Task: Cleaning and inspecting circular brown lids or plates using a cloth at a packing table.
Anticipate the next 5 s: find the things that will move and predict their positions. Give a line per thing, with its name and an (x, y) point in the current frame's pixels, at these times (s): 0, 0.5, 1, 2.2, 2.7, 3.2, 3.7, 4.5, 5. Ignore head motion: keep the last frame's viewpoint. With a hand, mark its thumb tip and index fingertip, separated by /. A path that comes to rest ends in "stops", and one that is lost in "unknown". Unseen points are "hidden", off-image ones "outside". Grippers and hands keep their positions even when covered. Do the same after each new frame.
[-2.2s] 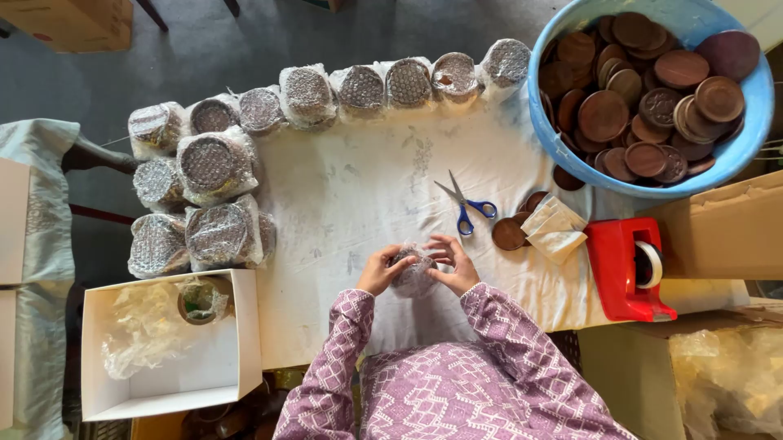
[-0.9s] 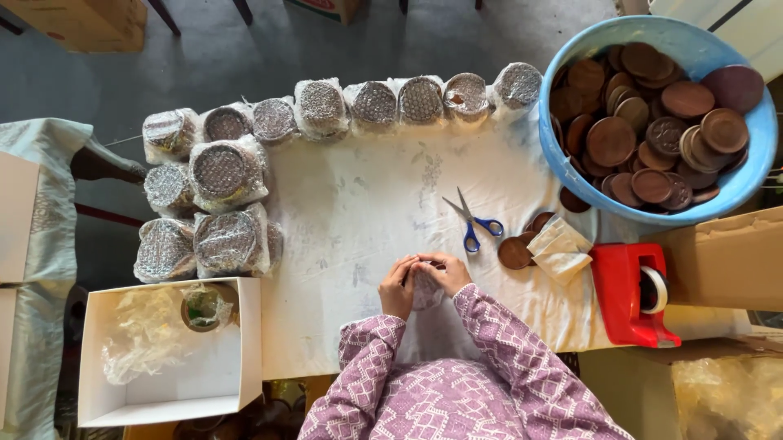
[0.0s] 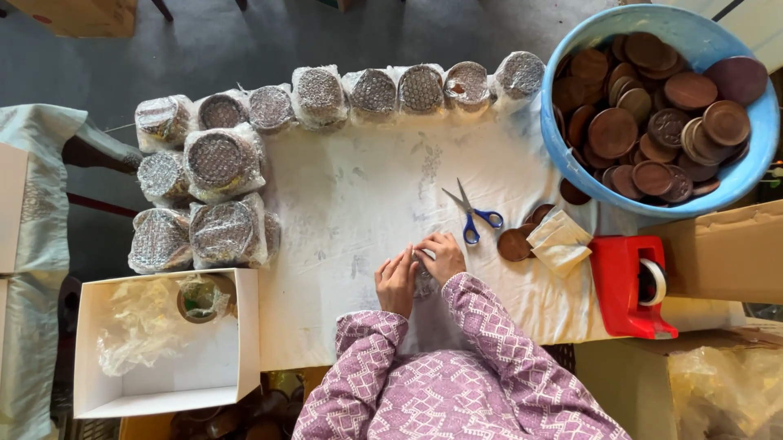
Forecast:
bubble-wrapped round container: (422, 277) (423, 279) (422, 277) (436, 259) stops
left hand: (414, 263)/(408, 246) (414, 263)/(408, 247) (430, 290)/(414, 257) (445, 278)/(431, 245) (445, 277)/(430, 244) (444, 275)/(427, 245) stops
right hand: (418, 252)/(419, 247) (421, 256)/(418, 249) (431, 258)/(417, 246) (672, 316)/(664, 314) (652, 345)/(675, 351) (574, 353)/(592, 352) (436, 229)/(450, 221) (428, 235)/(437, 222) (425, 233)/(434, 224)

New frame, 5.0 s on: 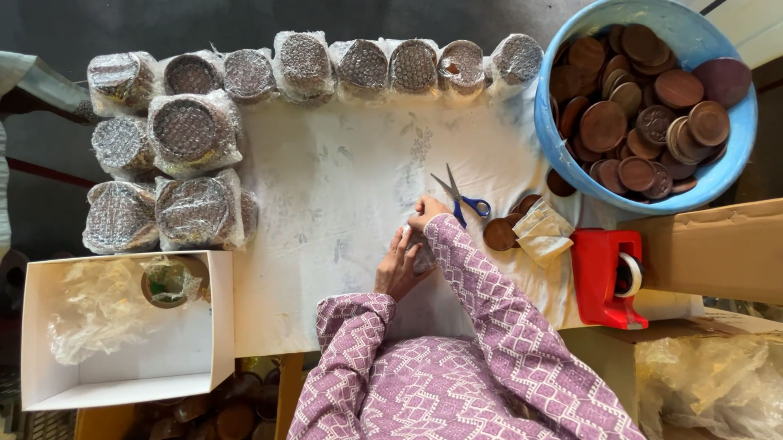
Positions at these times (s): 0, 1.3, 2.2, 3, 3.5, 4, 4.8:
bubble-wrapped round container: (420, 252) (420, 253) (419, 251) (425, 251) (423, 256) (426, 253) (437, 259)
left hand: (431, 265)/(416, 241) (435, 266)/(413, 239) (433, 266)/(410, 235) (436, 269)/(410, 231) (433, 273)/(410, 232) (398, 243)/(423, 240) (439, 284)/(391, 233)
right hand: (411, 220)/(421, 212) (412, 224)/(422, 217) (416, 230)/(425, 216) (444, 234)/(455, 227) (429, 257)/(429, 236) (483, 238)/(454, 228) (453, 246)/(440, 239)

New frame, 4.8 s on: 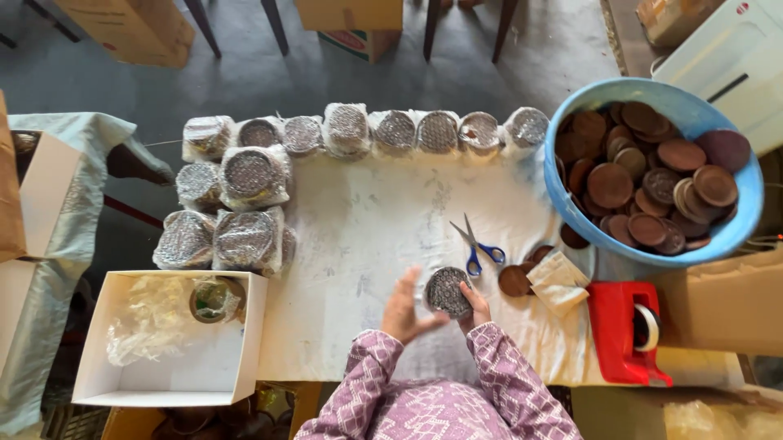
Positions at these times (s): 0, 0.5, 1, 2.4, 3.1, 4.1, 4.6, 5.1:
bubble-wrapped round container: (448, 292) (414, 273) (263, 123) (247, 115) (252, 128) stops
left hand: (447, 313)/(405, 264) (438, 295)/(395, 252) (305, 140)/(239, 137) (275, 130)/(232, 124) (338, 249)/(299, 229) (370, 341)/(377, 333) outside (350, 439)/(349, 439)
right hand: (464, 282)/(453, 276) (462, 266)/(453, 254) (427, 291)/(438, 260) (428, 291)/(437, 260) (427, 291)/(436, 262) (443, 335)/(443, 309) (454, 331)/(452, 311) (460, 323)/(459, 304)

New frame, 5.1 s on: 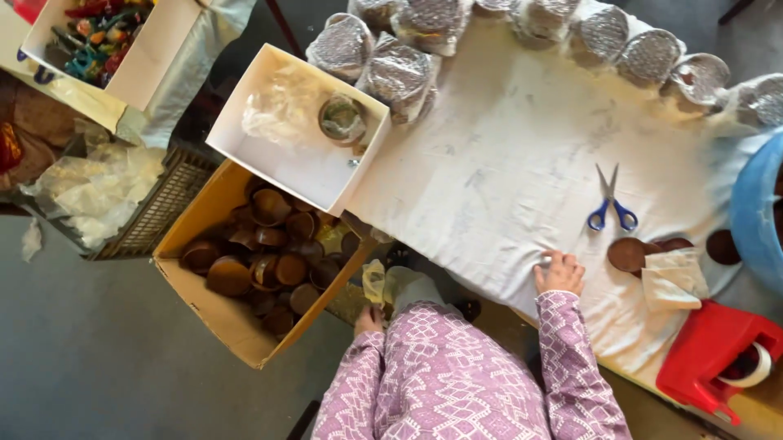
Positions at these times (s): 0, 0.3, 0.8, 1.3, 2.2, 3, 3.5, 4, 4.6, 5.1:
brown wooden bowl: hidden hidden hidden hidden (265, 290) (532, 195) (523, 192) stops
blue-handled scissors: (609, 199) (609, 199) (609, 199) (609, 199) (609, 199) (609, 199) (603, 211) (626, 209) (652, 213) (652, 213)
left hand: (379, 305)/(377, 305) (326, 284)/(326, 290) (273, 261)/(273, 265) (252, 236)/(253, 235) (266, 307)/(272, 298) (514, 221)/(528, 207) (463, 230)/(461, 200) (422, 241)/(424, 216) (441, 211)/(445, 199) (507, 224)/(520, 208)
right hand: (532, 271)/(543, 254) (539, 272)/(552, 261) (544, 254)/(554, 246) (546, 271)/(555, 265) (539, 292)/(547, 281) (520, 289)/(538, 271) (580, 227)/(616, 218) (603, 212)/(623, 216) (647, 300)/(656, 299) (637, 287)/(656, 281)

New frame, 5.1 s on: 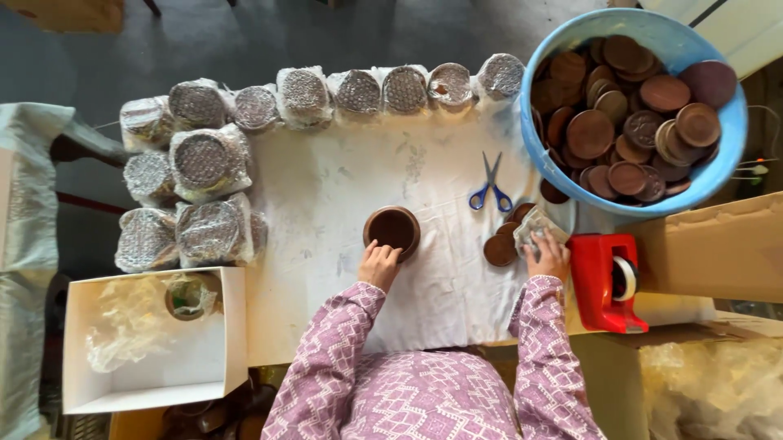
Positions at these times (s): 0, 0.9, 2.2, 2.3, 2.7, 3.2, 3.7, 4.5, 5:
brown wooden bowl: (391, 233) (420, 264) (413, 263) (420, 259) (415, 260) (422, 255) (418, 251) (405, 259) (407, 259)
folded white cloth: (538, 231) (420, 231) (413, 242) (419, 232) (424, 230) (430, 233) (427, 238) (408, 276) (402, 268)
left hand: (399, 265)/(399, 247) (412, 255)/(420, 249) (410, 245)/(416, 234) (413, 243)/(420, 236) (414, 238)/(424, 236) (413, 242)/(421, 235) (409, 239)/(418, 233) (374, 252)/(388, 248) (370, 254)/(382, 253)
right hand: (525, 246)/(534, 232) (422, 232)/(422, 216) (418, 237)/(416, 221) (418, 220)/(417, 218) (421, 237)/(423, 217) (426, 217)/(417, 217) (404, 254)/(407, 229) (399, 298)/(393, 269) (386, 296)/(382, 263)

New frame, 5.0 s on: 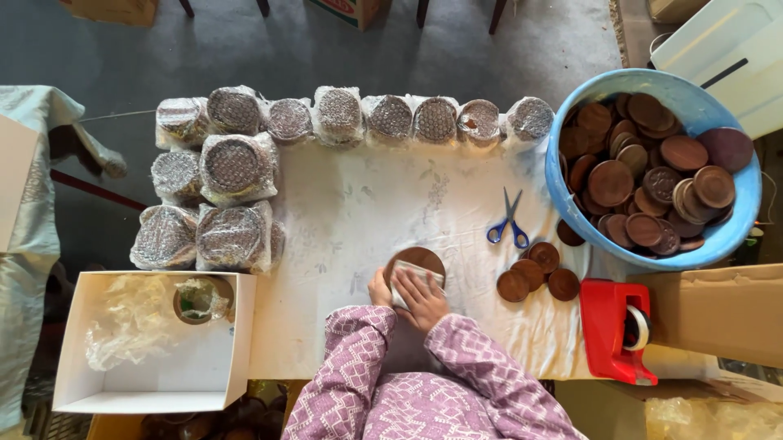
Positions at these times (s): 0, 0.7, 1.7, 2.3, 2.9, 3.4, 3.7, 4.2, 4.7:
brown wooden bowl: (415, 274) (419, 295) (421, 271) (419, 271) (423, 270) (415, 269) (419, 273) stops
folded white cloth: (414, 282) (417, 268) (440, 256) (427, 253) (424, 254) (430, 254) (421, 259) (421, 261) (428, 258)
left hand: (378, 266)/(391, 266) (407, 275)/(409, 279) (399, 247)/(404, 255) (403, 240)/(411, 259) (414, 240)/(418, 256) (396, 237)/(402, 254) (407, 248)/(412, 261) (415, 251)/(415, 261) (399, 246)/(406, 258)
right hand: (394, 310)/(395, 276) (408, 267)/(417, 269) (441, 243)/(434, 255) (424, 242)/(424, 244) (424, 240)/(426, 248) (431, 239)/(430, 254) (420, 246)/(420, 252) (419, 246)/(421, 253) (429, 245)/(426, 261)

